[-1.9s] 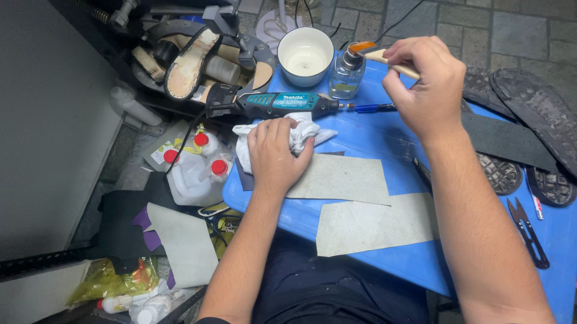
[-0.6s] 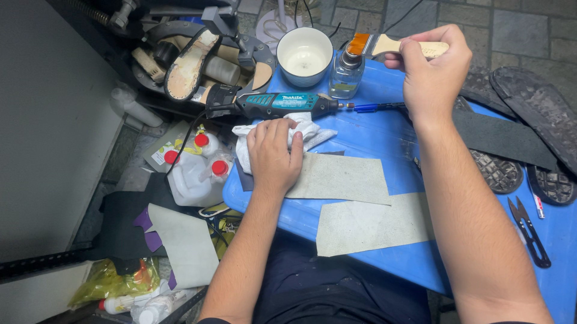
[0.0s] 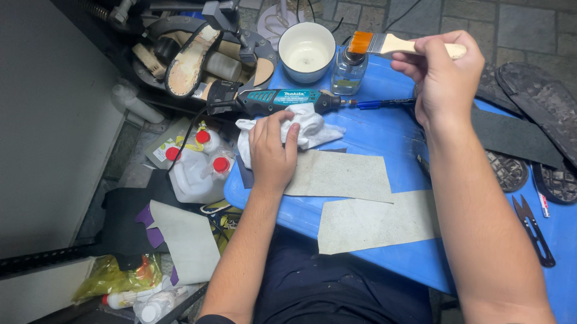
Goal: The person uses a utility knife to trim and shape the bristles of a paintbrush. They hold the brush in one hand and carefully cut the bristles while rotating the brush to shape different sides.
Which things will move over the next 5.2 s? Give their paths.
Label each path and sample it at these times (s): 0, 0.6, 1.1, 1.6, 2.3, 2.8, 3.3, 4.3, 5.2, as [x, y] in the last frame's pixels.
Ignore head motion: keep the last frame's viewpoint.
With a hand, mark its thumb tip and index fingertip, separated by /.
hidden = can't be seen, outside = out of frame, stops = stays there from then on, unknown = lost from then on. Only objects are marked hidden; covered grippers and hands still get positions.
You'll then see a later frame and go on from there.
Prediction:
wooden paintbrush with orange bristles: [404, 47] [384, 147] [391, 186] [358, 182] [376, 207] [375, 198] [358, 186] [374, 186] [375, 182]
white cloth rag: [296, 131] [333, 136] [346, 166] [354, 167] [170, 135] hidden hidden hidden hidden
grey utility knife: [424, 166] [424, 166] [424, 166] [424, 166] [424, 166] [424, 166] [417, 193] [405, 192] [404, 194]
left hand: [297, 126]/[290, 116] [320, 134]/[320, 113] [353, 172]/[353, 161] [336, 144]/[349, 157] [186, 108]/[173, 103] [384, 184]/[390, 184] [373, 178]/[377, 169] [387, 183]/[384, 186] [388, 183]/[379, 191]
right hand: [423, 38]/[429, 41] [398, 151]/[396, 144] [381, 188]/[382, 174] [359, 189]/[354, 182] [385, 204]/[378, 199] [389, 210]/[394, 196] [403, 197]/[403, 182] [390, 193]/[392, 177] [390, 198]/[389, 181]

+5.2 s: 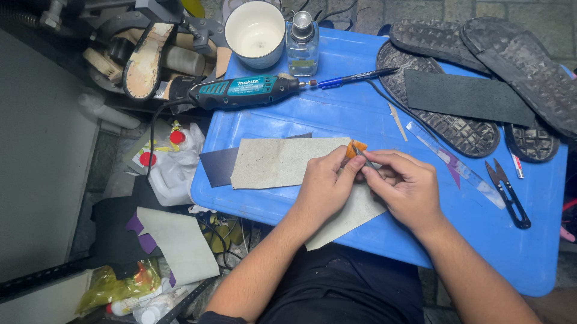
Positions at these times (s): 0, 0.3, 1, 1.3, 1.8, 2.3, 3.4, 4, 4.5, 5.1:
left hand: [363, 157]/[356, 166] [362, 156]/[357, 165] [360, 161]/[358, 156] [362, 159]/[355, 162] [358, 158]/[354, 146] [359, 156]/[356, 158] [353, 149]/[359, 157] [358, 158]/[362, 168] [359, 160]/[361, 172] [359, 164]/[362, 171]

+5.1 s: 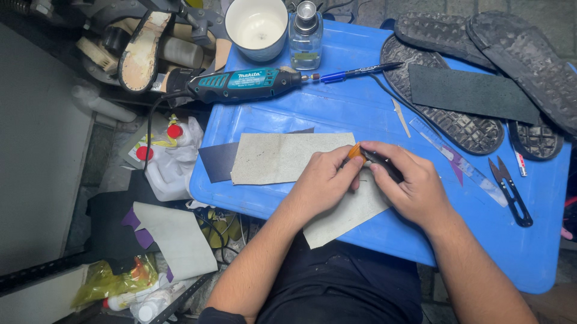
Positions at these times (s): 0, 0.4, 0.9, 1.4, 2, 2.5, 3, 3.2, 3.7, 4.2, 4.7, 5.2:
wooden paintbrush with orange bristles: [350, 157] [348, 172] [346, 169] [344, 159] [349, 161] [346, 162] [349, 164] [349, 168] [345, 164] [346, 165] [347, 163] [352, 164]
grey utility knife: [384, 164] [386, 163] [415, 147] [389, 163] [388, 159] [387, 162] [389, 160] [406, 147] [386, 161] [385, 160] [389, 154] [406, 150]
left hand: [361, 159]/[364, 166] [378, 188]/[368, 161] [369, 179]/[363, 155] [360, 160]/[353, 136] [367, 164]/[359, 144] [362, 165]/[354, 144] [366, 167]/[359, 147] [364, 171]/[360, 151] [360, 166]/[355, 144] [360, 167]/[357, 144] [361, 164]/[357, 144] [367, 166]/[365, 146]
right hand: [373, 168]/[367, 143] [377, 165]/[369, 145] [409, 144]/[409, 120] [378, 165]/[377, 134] [378, 159]/[373, 132] [378, 164]/[375, 135] [379, 159]/[374, 137] [398, 147]/[395, 123] [375, 163]/[372, 135] [376, 160]/[370, 137] [381, 158]/[377, 133] [399, 148]/[399, 121]

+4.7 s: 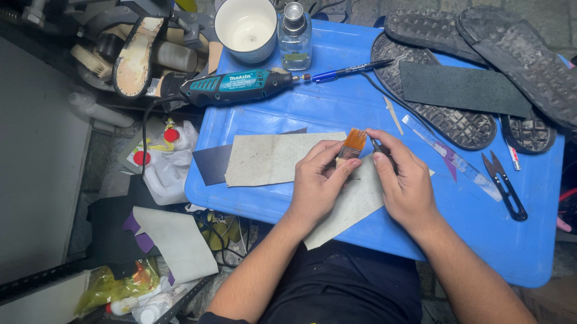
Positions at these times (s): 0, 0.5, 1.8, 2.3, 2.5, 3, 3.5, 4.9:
wooden paintbrush with orange bristles: [343, 162] [348, 162] [348, 171] [352, 172] [350, 177] [346, 171] [344, 175] [342, 171]
grey utility knife: [384, 152] [400, 147] [386, 151] [399, 145] [407, 141] [394, 158] [412, 141] [382, 164]
left hand: [356, 163]/[352, 142] [362, 165]/[360, 145] [362, 165]/[359, 148] [367, 166]/[366, 149] [366, 172]/[366, 156] [361, 171]/[361, 153] [359, 175]/[359, 160] [355, 172]/[356, 154]
right hand: [376, 156]/[371, 131] [393, 145]/[392, 119] [375, 152]/[373, 131] [391, 143]/[392, 121] [397, 142]/[393, 120] [380, 160]/[373, 139] [399, 143]/[395, 125] [370, 168]/[363, 140]

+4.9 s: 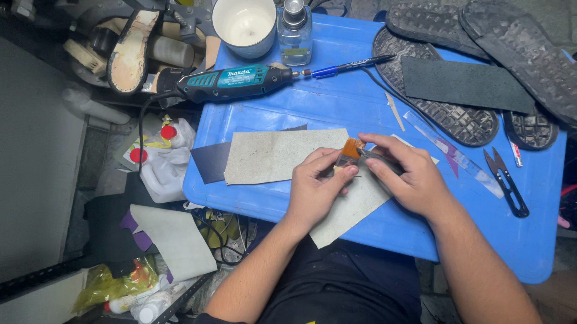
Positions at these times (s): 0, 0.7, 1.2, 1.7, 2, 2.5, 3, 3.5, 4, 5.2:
grey utility knife: [382, 161] [395, 147] [384, 157] [389, 155] [382, 158] [383, 158] [397, 145] [384, 157] [389, 157] [381, 158]
left hand: [355, 170]/[355, 151] [360, 176]/[361, 157] [357, 168]/[355, 146] [357, 168]/[343, 132] [355, 166]/[316, 121] [357, 166]/[320, 121] [358, 169]/[319, 123] [354, 168]/[320, 122] [357, 168]/[320, 123] [355, 165]/[313, 122]
right hand: [370, 165]/[363, 138] [382, 147]/[375, 126] [370, 160]/[365, 136] [374, 158]/[371, 134] [369, 160]/[364, 136] [369, 155]/[364, 138] [386, 145]/[383, 126] [371, 160]/[365, 137] [374, 160]/[371, 137] [367, 160]/[365, 138]

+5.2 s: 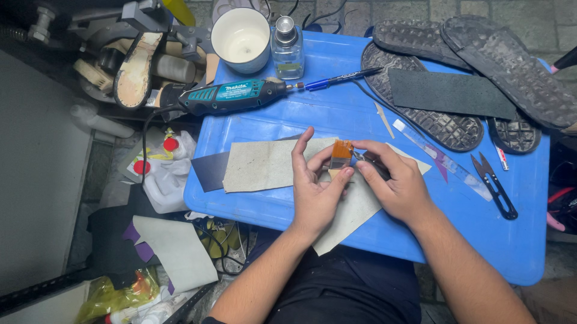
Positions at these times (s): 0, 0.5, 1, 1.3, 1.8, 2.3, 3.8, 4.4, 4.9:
grey utility knife: [374, 164] [376, 163] [378, 166] [376, 166] [384, 162] [372, 166] [378, 165] [376, 167] [389, 152]
left hand: [349, 171]/[308, 131] [352, 172]/[311, 131] [350, 176]/[317, 134] [350, 175]/[320, 131] [347, 174]/[314, 130] [349, 173]/[320, 127] [348, 175]/[311, 129] stops
right hand: [361, 166]/[358, 145] [364, 162]/[360, 147] [364, 169]/[360, 146] [363, 168]/[356, 146] [369, 163]/[365, 142] [358, 168]/[353, 144] [363, 166]/[359, 142] [360, 167]/[354, 149] [376, 153]/[372, 134]

